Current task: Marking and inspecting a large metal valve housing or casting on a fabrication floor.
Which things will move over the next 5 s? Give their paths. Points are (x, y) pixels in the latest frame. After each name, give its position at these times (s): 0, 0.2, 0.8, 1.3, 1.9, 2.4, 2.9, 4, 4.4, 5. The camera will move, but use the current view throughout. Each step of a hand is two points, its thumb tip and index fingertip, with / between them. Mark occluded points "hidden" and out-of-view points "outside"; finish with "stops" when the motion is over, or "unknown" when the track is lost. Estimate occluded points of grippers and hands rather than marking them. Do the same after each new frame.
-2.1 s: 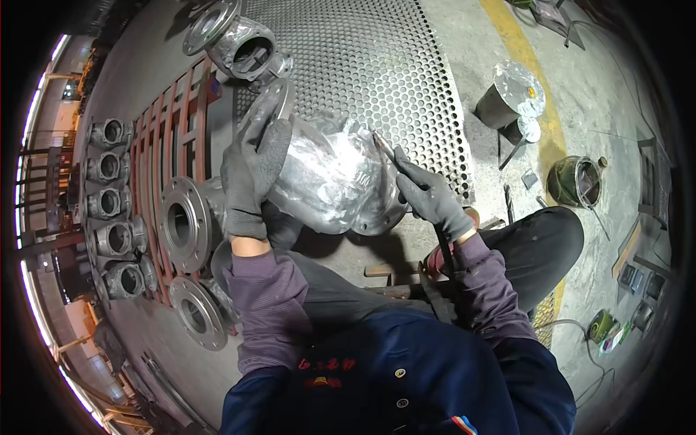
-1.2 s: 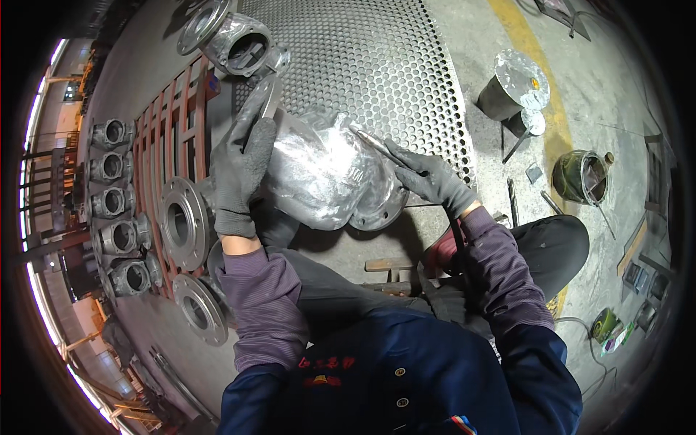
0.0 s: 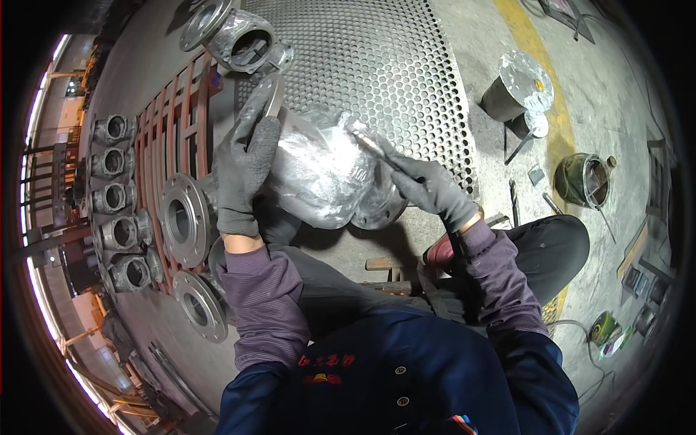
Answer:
large flanged metal valve housing: (324, 166) (317, 169) (312, 171) (313, 172) (307, 174) (303, 174) (311, 164) (314, 163) (319, 169) (344, 164)
pneumatic die grinder with hose: (389, 160) (379, 159) (373, 122) (374, 118) (367, 119) (372, 115) (346, 95) (355, 111) (387, 197) (235, 170)
left hand: (270, 119)/(261, 100) (270, 123)/(260, 103) (295, 127)/(279, 98) (296, 129)/(279, 98) (278, 121)/(276, 103) (267, 122)/(268, 103) (260, 121)/(266, 105) (253, 125)/(257, 110) (255, 120)/(261, 101) (234, 144)/(258, 118)
right hand: (397, 178)/(389, 159) (393, 182)/(384, 154) (392, 140)/(386, 125) (389, 133)/(373, 116) (383, 134)/(377, 118) (382, 137)/(389, 122) (360, 104)/(341, 107) (365, 123)/(355, 109) (400, 221)/(397, 195) (256, 178)/(243, 222)

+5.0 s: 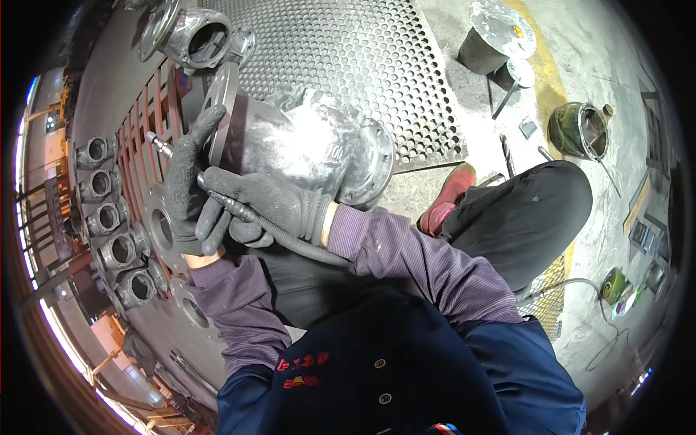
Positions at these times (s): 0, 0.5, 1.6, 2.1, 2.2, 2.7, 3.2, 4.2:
large flanged metal valve housing: (302, 141) (305, 131) (312, 102) (327, 77) (324, 74) (328, 83) (338, 54) (342, 44)
pneumatic die grinder with hose: (190, 172) (210, 136) hidden hidden hidden hidden hidden hidden
thin metal putty spatula: (505, 101) (505, 101) (505, 101) (507, 100) (509, 101) (489, 110) (471, 103) (440, 70)
left hand: (181, 147)/(206, 113) (191, 127)/(209, 106) (252, 61)/(242, 36) (293, 22)/outside (287, 13)/outside (292, 5)/(280, 2) (276, 30)/(270, 3) (279, 22)/outside
right hand: (212, 175)/(208, 223) (234, 161)/(245, 151) (562, 101)/(558, 100) (496, 102)/(495, 106) (498, 102)/(492, 102) (485, 117)/(484, 103) (470, 113)/(469, 102) (459, 99)/(452, 81)

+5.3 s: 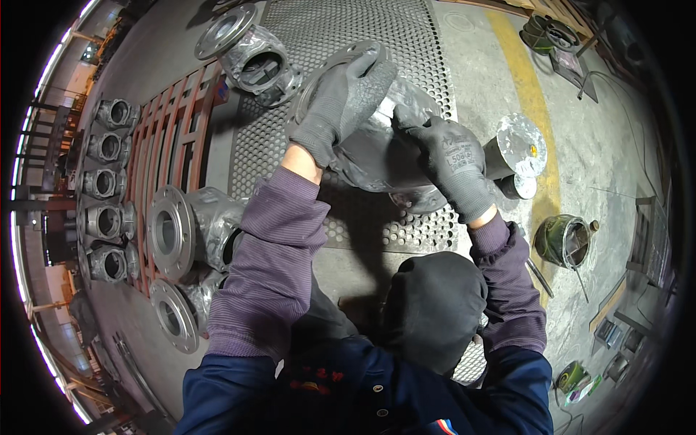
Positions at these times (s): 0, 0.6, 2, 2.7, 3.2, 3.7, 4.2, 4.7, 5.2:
large flanged metal valve housing: (375, 147) (380, 140) (372, 130) (382, 125) (399, 123) (409, 123) (418, 124) (392, 112) (389, 116)
thin metal putty spatula: (400, 117) (401, 111) (456, 195) (450, 190) (457, 199) (461, 208) (485, 204) (465, 193) (455, 189)
left hand: (387, 73)/(383, 53) (377, 72)/(381, 50) (290, 88)/(291, 88) (316, 100)/(312, 80) (340, 87)/(344, 59) (374, 107)/(350, 64) (384, 95)/(356, 58) (323, 70)/(339, 44) (315, 74)/(333, 48)
right hand: (430, 146)/(412, 130) (420, 128)/(407, 116) (462, 208)/(460, 193) (459, 204)/(453, 191) (460, 211)/(456, 198) (462, 220)/(463, 208) (485, 201)/(479, 196) (488, 191)/(473, 182) (471, 186)/(459, 180)

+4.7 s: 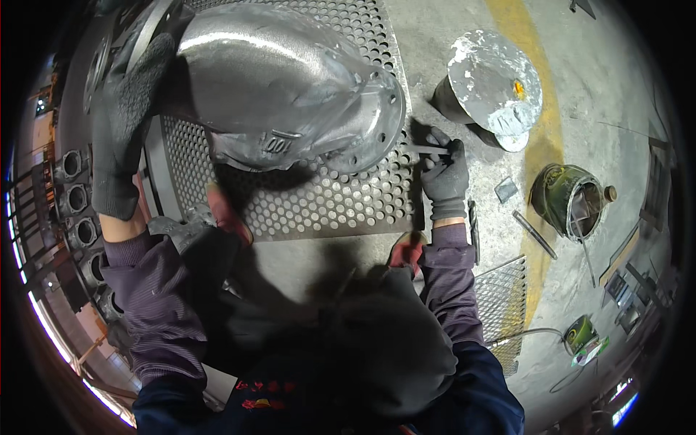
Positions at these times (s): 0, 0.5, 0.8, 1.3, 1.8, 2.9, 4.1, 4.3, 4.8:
large flanged metal valve housing: (272, 87) (269, 94) (279, 94) (279, 100) (289, 94) (273, 107) (252, 82) (240, 75) (234, 76)
thin metal putty spatula: (427, 150) (412, 147) (414, 147) (434, 169) (407, 161) (413, 156) (435, 182) (426, 169) (407, 78)
left hand: (154, 93)/(157, 49) (148, 104)/(150, 62) (152, 100)/(157, 70) (173, 93)/(163, 51) (154, 70)/(151, 48) (139, 56)/(149, 35) (167, 29)/(165, 8) (170, 40)/(182, 31) (171, 17)/(181, 6)
right hand: (461, 143)/(439, 131) (435, 138)/(417, 133) (434, 139)/(418, 136) (465, 167)/(444, 156) (429, 157)/(407, 150) (425, 147)/(410, 144) (429, 185)/(424, 173) (428, 180)/(426, 162) (415, 104)/(410, 81)

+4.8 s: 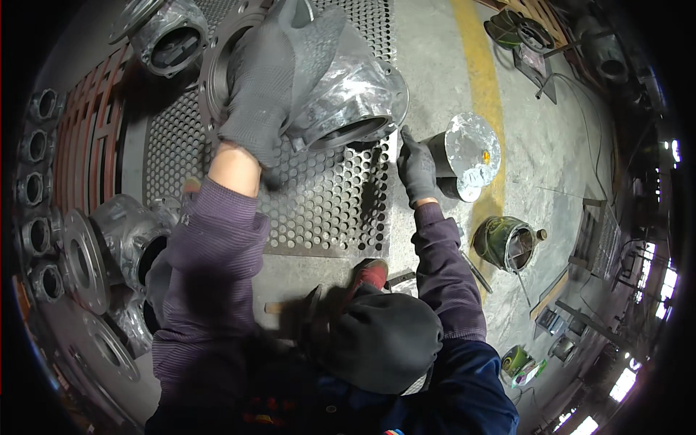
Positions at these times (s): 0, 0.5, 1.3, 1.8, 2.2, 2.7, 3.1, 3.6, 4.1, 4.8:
large flanged metal valve housing: (337, 85) (357, 88) (353, 88) (338, 84) (351, 90) (352, 89) (356, 91) (355, 90) (356, 92) (351, 87)
thin metal putty spatula: (403, 133) (466, 200) (476, 192) (408, 152) (406, 135) (408, 135) (408, 139) (401, 142) (403, 141) (398, 138)
left hand: (333, 7)/(324, 0) (344, 20)/outside (331, 21)/(315, 3) (356, 22)/(327, 3) (372, 7)/outside (362, 6)/outside (364, 5)/outside (365, 12)/outside (375, 13)/outside (354, 5)/outside
right hand: (405, 154)/(405, 135) (458, 222)/(464, 201) (474, 210)/(477, 198) (417, 172)/(415, 155) (406, 157)/(406, 140) (412, 150)/(410, 137) (409, 151)/(407, 145) (408, 154)/(406, 144) (410, 149)/(408, 145) (405, 151)/(402, 142)

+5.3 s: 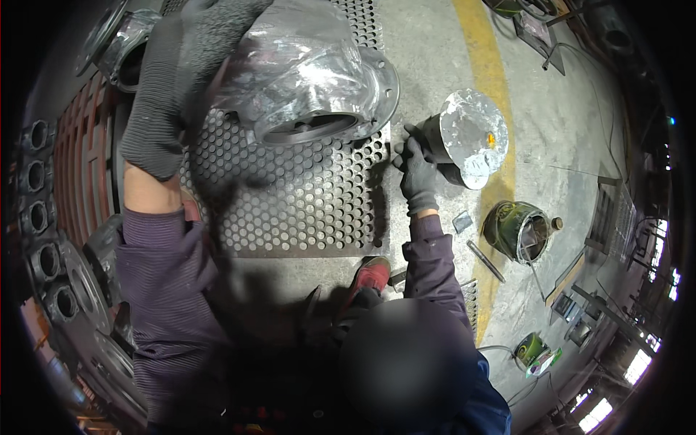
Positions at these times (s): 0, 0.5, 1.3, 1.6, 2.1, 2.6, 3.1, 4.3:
large flanged metal valve housing: (296, 74) (285, 68) (302, 70) (286, 69) (283, 59) (295, 49) (279, 50) (228, 144)
thin metal putty spatula: (410, 130) hidden hidden (394, 138) (352, 138) (376, 165) (377, 158) (251, 197)
left hand: outside outside outside outside outside outside (218, 25)/outside (221, 215)/(241, 191)
right hand: (415, 137)/(409, 129) (394, 115)/(388, 105) (401, 119)/(392, 116) (395, 145)/(392, 134) (357, 156)/(358, 141) (382, 177)/(374, 160) (371, 176)/(367, 155) (285, 227)/(257, 196)

